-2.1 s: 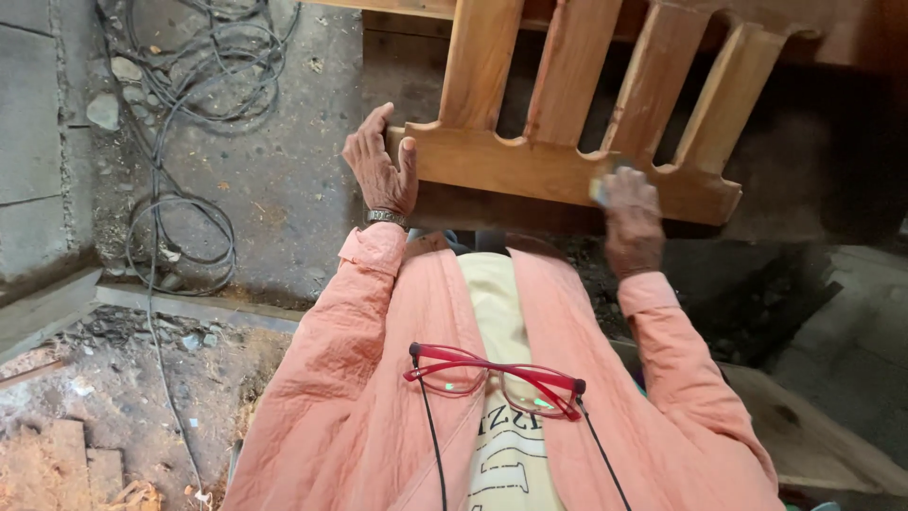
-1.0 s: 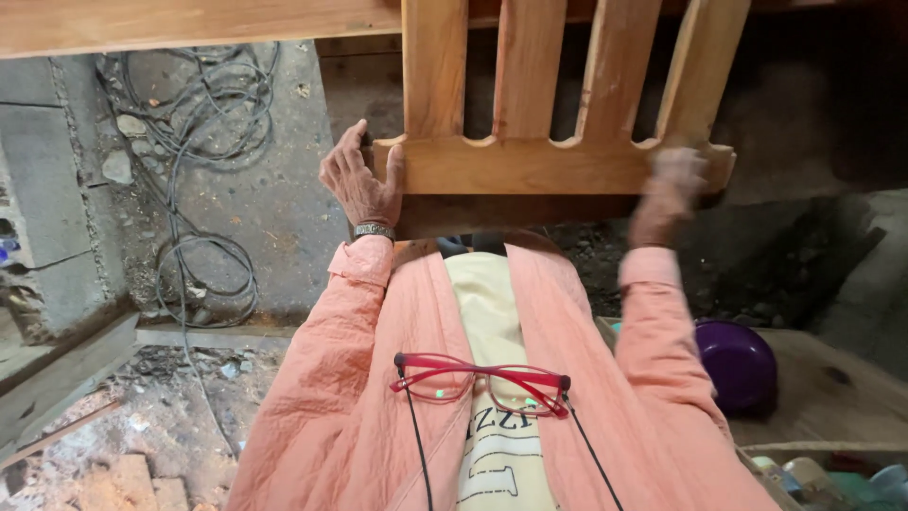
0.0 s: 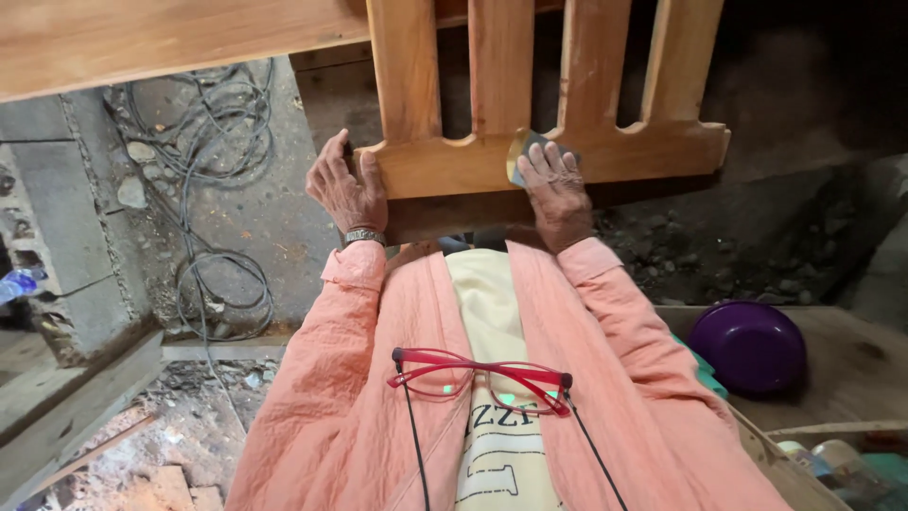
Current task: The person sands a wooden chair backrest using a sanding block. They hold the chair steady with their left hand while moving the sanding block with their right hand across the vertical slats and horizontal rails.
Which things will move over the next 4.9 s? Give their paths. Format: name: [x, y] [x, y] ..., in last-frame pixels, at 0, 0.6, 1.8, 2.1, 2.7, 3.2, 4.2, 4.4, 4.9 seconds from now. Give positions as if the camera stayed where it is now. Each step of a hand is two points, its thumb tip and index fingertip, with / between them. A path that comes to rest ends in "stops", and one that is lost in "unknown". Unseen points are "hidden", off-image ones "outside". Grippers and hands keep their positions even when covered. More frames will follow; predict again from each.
grey and yellow sanding block: [538, 159] [574, 147] [676, 32] [642, 132] outside [657, 133] [664, 106] outside [689, 68]
right hand: [535, 182]/[522, 158] [596, 163]/[593, 137] [657, 65]/[673, 30] [633, 155]/[641, 123] outside [641, 154]/[650, 123] [648, 127]/[661, 91] outside [665, 88]/[675, 50]

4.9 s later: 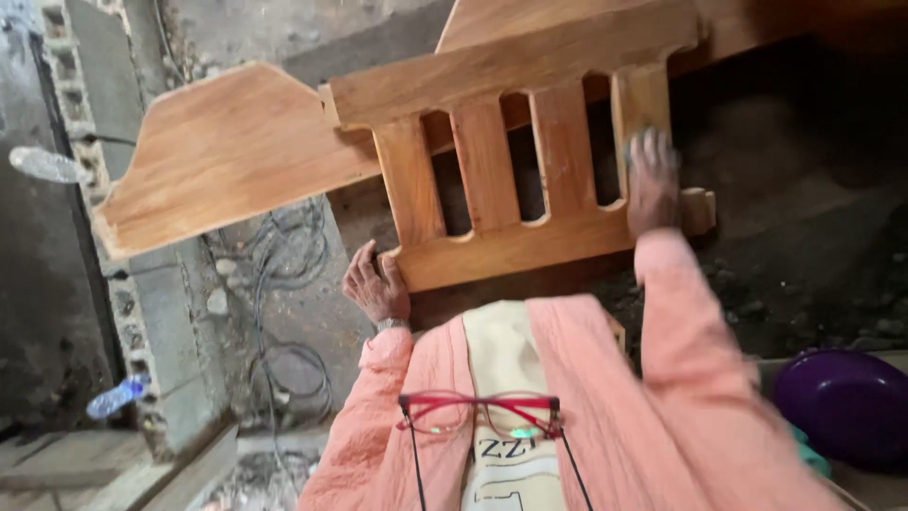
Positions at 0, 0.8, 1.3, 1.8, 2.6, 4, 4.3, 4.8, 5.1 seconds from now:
grey and yellow sanding block: [647, 146] [646, 123] [649, 163] [641, 231] [574, 71] [521, 64] [671, 19] [474, 93] [665, 20]
left hand: [388, 258]/[373, 243] [407, 257]/[383, 242] [426, 251]/[396, 237] [426, 250]/[397, 235] [442, 235]/[404, 226] stops
right hand: [631, 165]/[631, 134] [632, 142]/[636, 114] [638, 183]/[638, 157] [628, 248]/[633, 222] [585, 93]/[563, 66] [531, 68]/[522, 48] [670, 26]/[668, 9] [484, 105]/[461, 88] [660, 44]/[646, 15]

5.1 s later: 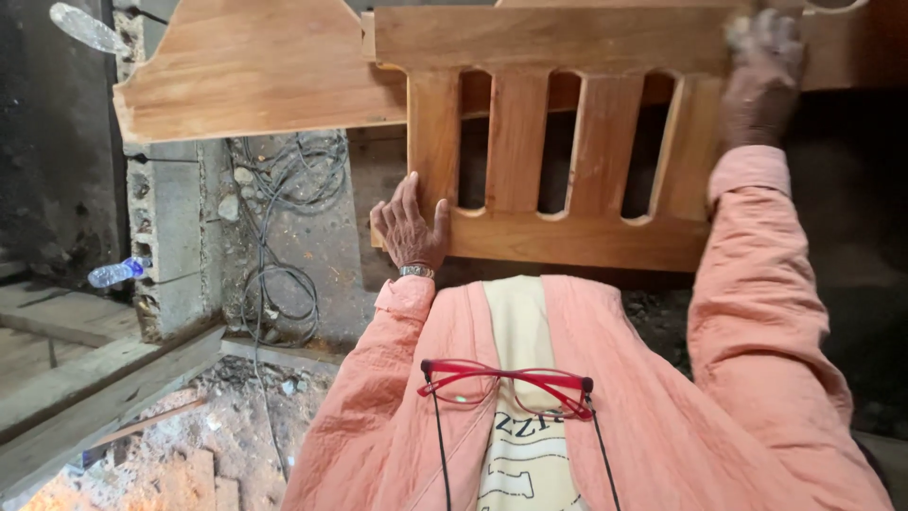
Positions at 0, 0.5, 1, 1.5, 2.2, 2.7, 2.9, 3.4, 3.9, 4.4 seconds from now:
grey and yellow sanding block: [755, 30] [470, 49] [691, 29] [456, 48] [608, 79] [584, 169] [586, 171] [568, 169] [594, 115] [604, 137]
left hand: [443, 202]/[412, 175] [439, 201]/[411, 175] [437, 200]/[410, 175] [436, 200]/[410, 174] [438, 202]/[410, 172] [440, 202]/[412, 173] [442, 200]/[417, 173] [574, 222]/[589, 184] [578, 150]/[615, 102] [612, 160]/[628, 115]
right hand: [740, 56]/[736, 19] [476, 68]/[450, 43] [680, 51]/[693, 14] [477, 62]/[442, 39] [609, 104]/[598, 66] [577, 180]/[578, 150] [588, 188]/[571, 156] [575, 195]/[578, 166] [598, 156]/[583, 140] [674, 149]/[699, 116]

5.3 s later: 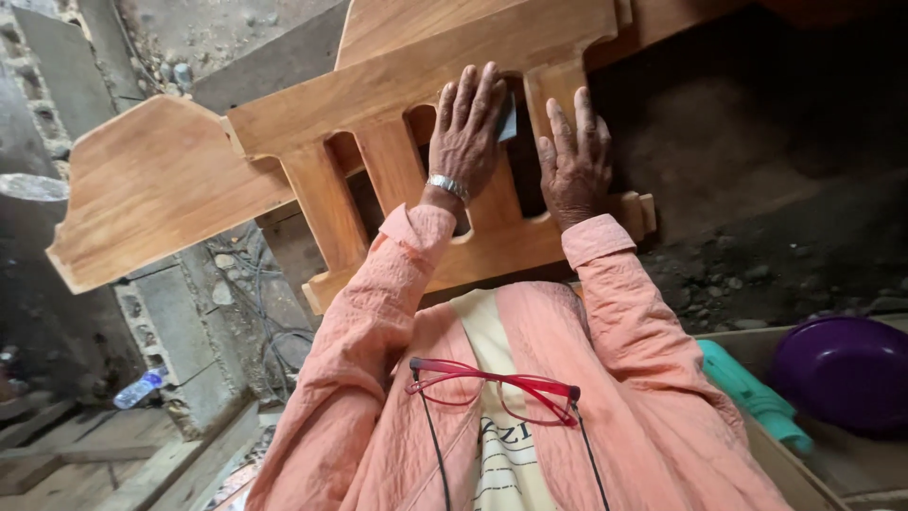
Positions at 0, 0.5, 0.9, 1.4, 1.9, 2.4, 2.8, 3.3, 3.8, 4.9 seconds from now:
grey and yellow sanding block: [482, 112] [453, 108] [481, 148] [447, 74] [424, 62] [454, 99] [465, 60] [434, 61] [449, 82] [583, 31]
left hand: [502, 138]/[505, 84] [448, 127]/[467, 80] [498, 166]/[512, 132] [449, 115]/[472, 57] [438, 89]/[448, 43] [459, 130]/[477, 83] [458, 109]/[479, 41] [431, 102]/[457, 44] [460, 111]/[478, 76] [582, 53]/[603, 21]
right hand: [543, 137]/[551, 104] [544, 137]/[552, 104] [544, 135]/[552, 102] [544, 137]/[553, 102] [570, 147]/[572, 112] [566, 190]/[578, 159] stops

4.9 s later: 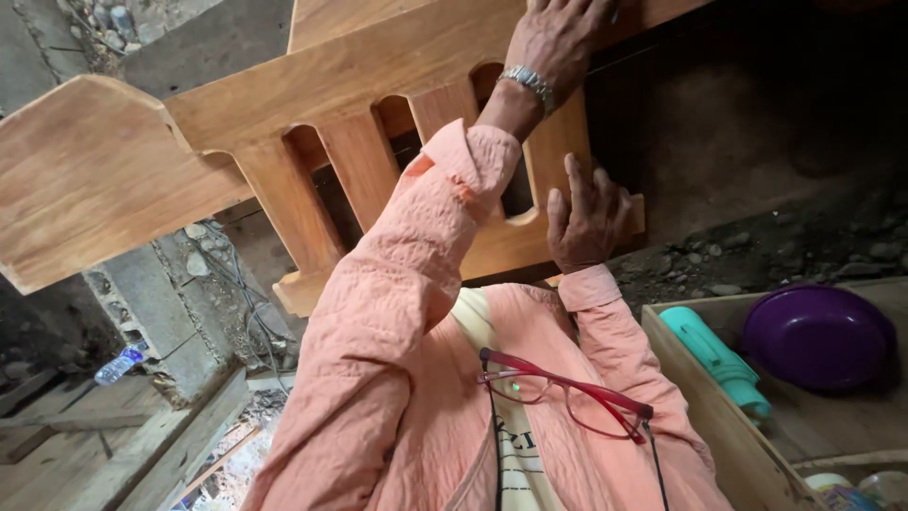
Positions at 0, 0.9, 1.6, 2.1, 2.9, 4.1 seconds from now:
grey and yellow sanding block: [585, 9] [548, 57] [545, 83] [537, 11] [543, 162] [578, 83]
left hand: [583, 35]/outside [530, 109]/[587, 62] [526, 125]/[580, 87] [523, 67]/[569, 6] [538, 185]/[566, 153] [599, 129]/[609, 117]
right hand: [555, 189]/[573, 158] [556, 188]/[574, 158] [571, 196]/[607, 165] [619, 187]/[615, 159] [610, 188]/[605, 164] [629, 201]/[649, 167]

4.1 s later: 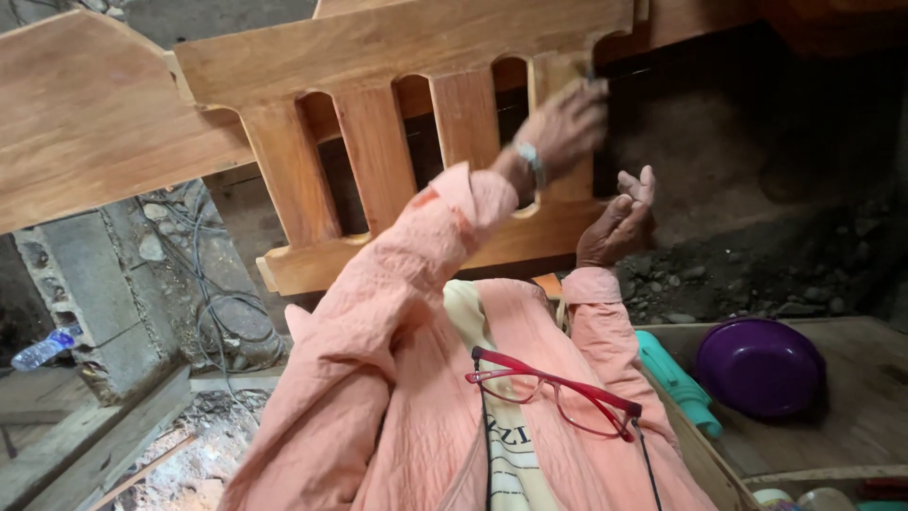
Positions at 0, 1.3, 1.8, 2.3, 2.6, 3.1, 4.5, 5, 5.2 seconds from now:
grey and yellow sanding block: [583, 94] [587, 180] [537, 215] [471, 228] [477, 166] [473, 199] [469, 206] [460, 119] [472, 195]
left hand: [599, 138]/[609, 128] [602, 227]/[620, 211] [543, 255]/[566, 245] [475, 263]/[501, 254] [474, 196]/[511, 182] [464, 212]/[494, 212] [460, 231]/[501, 208] [462, 155]/[487, 112] [474, 215]/[496, 189]
right hand: [630, 199]/[651, 170] [643, 209]/[667, 170] [632, 203]/[653, 166] [631, 201]/[648, 167] [629, 201]/[642, 168] [626, 203]/[634, 170] [552, 144]/[576, 112] stops

